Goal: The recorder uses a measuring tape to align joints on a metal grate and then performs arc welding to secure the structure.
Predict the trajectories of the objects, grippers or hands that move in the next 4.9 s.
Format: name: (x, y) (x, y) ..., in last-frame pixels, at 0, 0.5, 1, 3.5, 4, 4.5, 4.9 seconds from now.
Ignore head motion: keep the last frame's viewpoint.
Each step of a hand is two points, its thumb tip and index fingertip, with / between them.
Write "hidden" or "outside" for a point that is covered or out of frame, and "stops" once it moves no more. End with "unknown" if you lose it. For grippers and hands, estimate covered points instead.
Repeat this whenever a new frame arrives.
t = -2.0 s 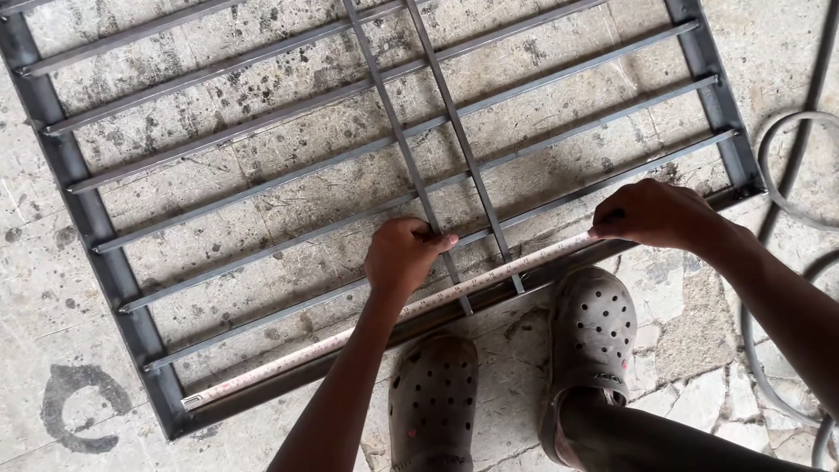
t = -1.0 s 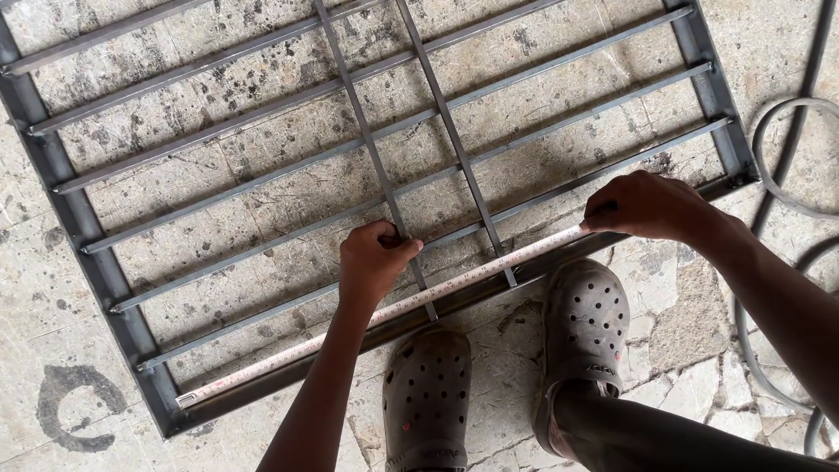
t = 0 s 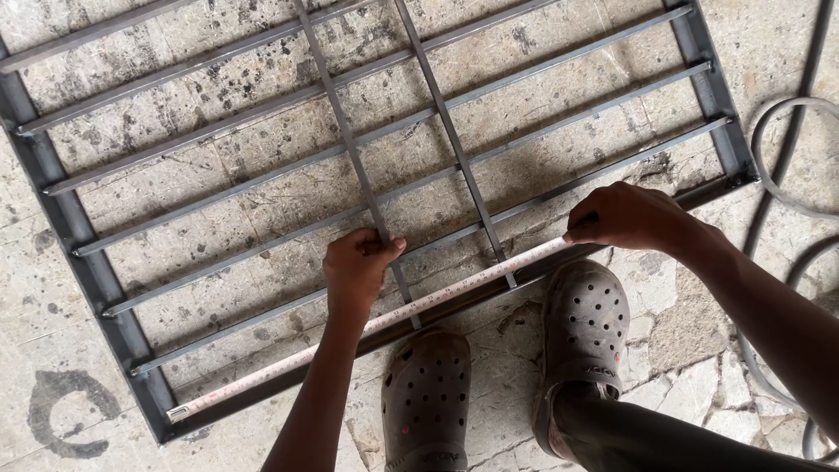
measuring tape with blue case: (397, 315) (399, 315) (400, 310) hidden (620, 211) (526, 250) (418, 294)

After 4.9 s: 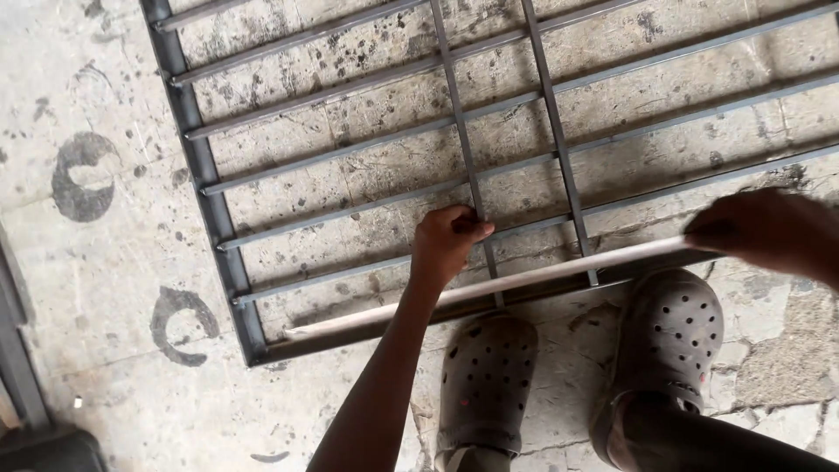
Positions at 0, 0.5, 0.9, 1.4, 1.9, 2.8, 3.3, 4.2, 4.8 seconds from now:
measuring tape with blue case: (496, 286) (464, 297) (463, 297) (462, 299) (463, 300) (469, 301) (463, 302) (547, 127) (630, 283)
thin square steel rod: (465, 144) (475, 147) (476, 147) (479, 148) (481, 148) (481, 151) (486, 145) (502, 103) (502, 103)
left hand: (491, 228)/(480, 229) (505, 243)/(488, 237) (501, 241)/(492, 231) (502, 241)/(492, 228) (508, 242)/(494, 229) (512, 246)/(491, 235) (517, 244)/(498, 233) (569, 334)/(560, 305) (481, 301)/(457, 330)
right hand: (690, 240)/(692, 236) (650, 257)/(661, 252) (645, 260)/(657, 257) (643, 264)/(656, 262) (640, 265)/(655, 262) (640, 263)/(654, 256) (640, 270)/(651, 267) (699, 266)/(689, 263) (677, 271)/(644, 284)

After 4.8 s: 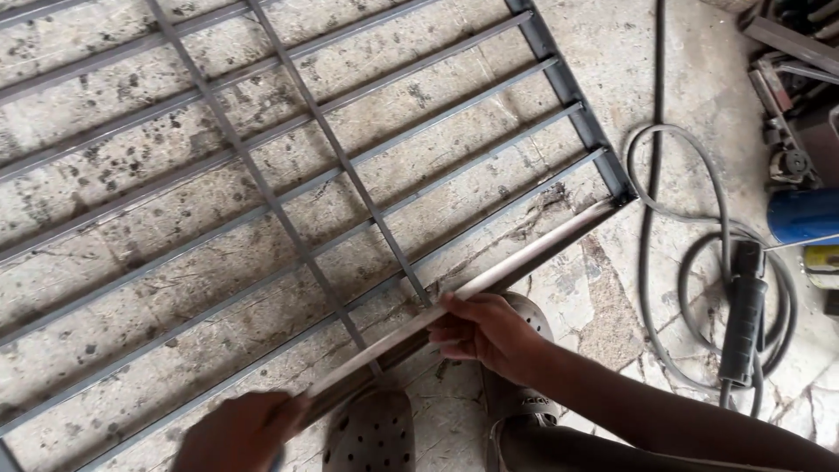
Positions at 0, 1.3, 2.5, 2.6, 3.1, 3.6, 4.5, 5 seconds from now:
measuring tape with blue case: (426, 319) (464, 278) (463, 280) (463, 279) (449, 276) (312, 365) (301, 392) (301, 392)
thin square steel rod: (338, 153) (336, 177) (332, 179) (331, 179) (331, 177) (329, 176) (334, 187) (334, 186)
left hand: (307, 393)/(295, 434) (349, 355)/(330, 393) (349, 354)/(332, 394) (350, 354)/(332, 394) (321, 375)/(315, 395) (199, 458)/outside (202, 460)/outside (202, 460)/outside
right hand: (452, 296)/(436, 316) (427, 322)/(436, 320) stops

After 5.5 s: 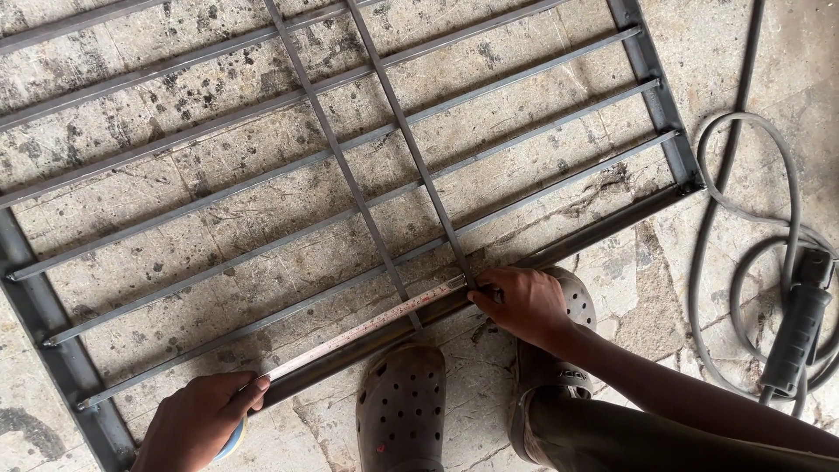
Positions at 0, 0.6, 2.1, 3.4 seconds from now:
measuring tape with blue case: (354, 333) (354, 330) (482, 256) (494, 250)
left hand: (265, 378)/(250, 413) (265, 378)/(252, 412) (337, 327)/(321, 369) (351, 316)/(326, 353)
right hand: (474, 293)/(481, 288) (474, 295)/(485, 291) (662, 180)/(665, 173) (470, 293)/(488, 293)

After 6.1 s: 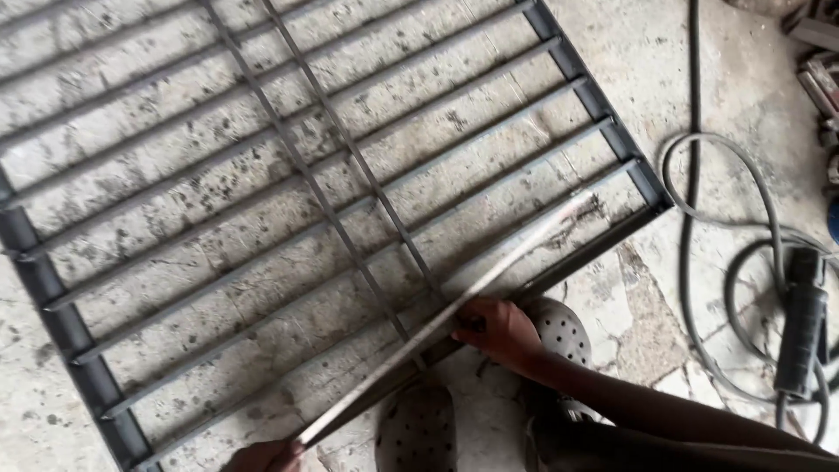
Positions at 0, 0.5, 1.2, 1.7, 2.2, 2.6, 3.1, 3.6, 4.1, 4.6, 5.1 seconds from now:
measuring tape with blue case: (439, 319) (447, 327) (476, 294) (475, 294) (475, 297) (476, 297) (477, 297) (485, 295) (484, 295) (481, 307) (479, 302)
thin square steel rod: (361, 163) (351, 172) (371, 206) stops
left hand: (293, 453)/(296, 465) (310, 415)/(303, 434) (360, 377)/(344, 417) (361, 377)/(346, 419) (362, 381)/(344, 422) (362, 381)/(345, 420) (362, 381)/(347, 421) (363, 382)/(347, 423) (362, 382)/(348, 422) (363, 386)/(349, 428) (367, 385)/(345, 429)

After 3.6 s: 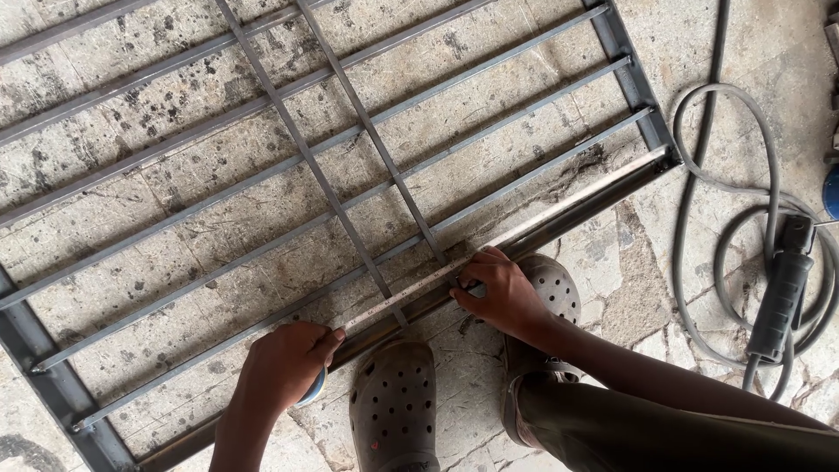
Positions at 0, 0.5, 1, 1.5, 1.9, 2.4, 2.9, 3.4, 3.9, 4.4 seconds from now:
measuring tape with blue case: (488, 248) (487, 247) (480, 259) (480, 255) (480, 255) (534, 228) (272, 385) (254, 382) (273, 384) (265, 412)
thin square steel rod: (371, 131) (369, 132) (371, 124) (370, 132) (371, 131) (340, 128) stops
left hand: (341, 331)/(321, 373) (341, 331)/(322, 372) (341, 335)/(324, 376) (345, 335)/(318, 379) (346, 338)/(318, 381) (368, 355)/(367, 363) (336, 318)/(390, 306) (303, 336)/(353, 302) (308, 341)/(352, 317) (340, 351)/(372, 328)
right hand: (454, 292)/(464, 288) (454, 297)/(461, 286) (460, 295)/(469, 287) (458, 292)/(465, 288) (459, 294)/(465, 288) (499, 323)/(490, 310) (396, 338)/(385, 286) (445, 289)/(437, 285) (480, 279)/(476, 224) (455, 310)/(433, 270)

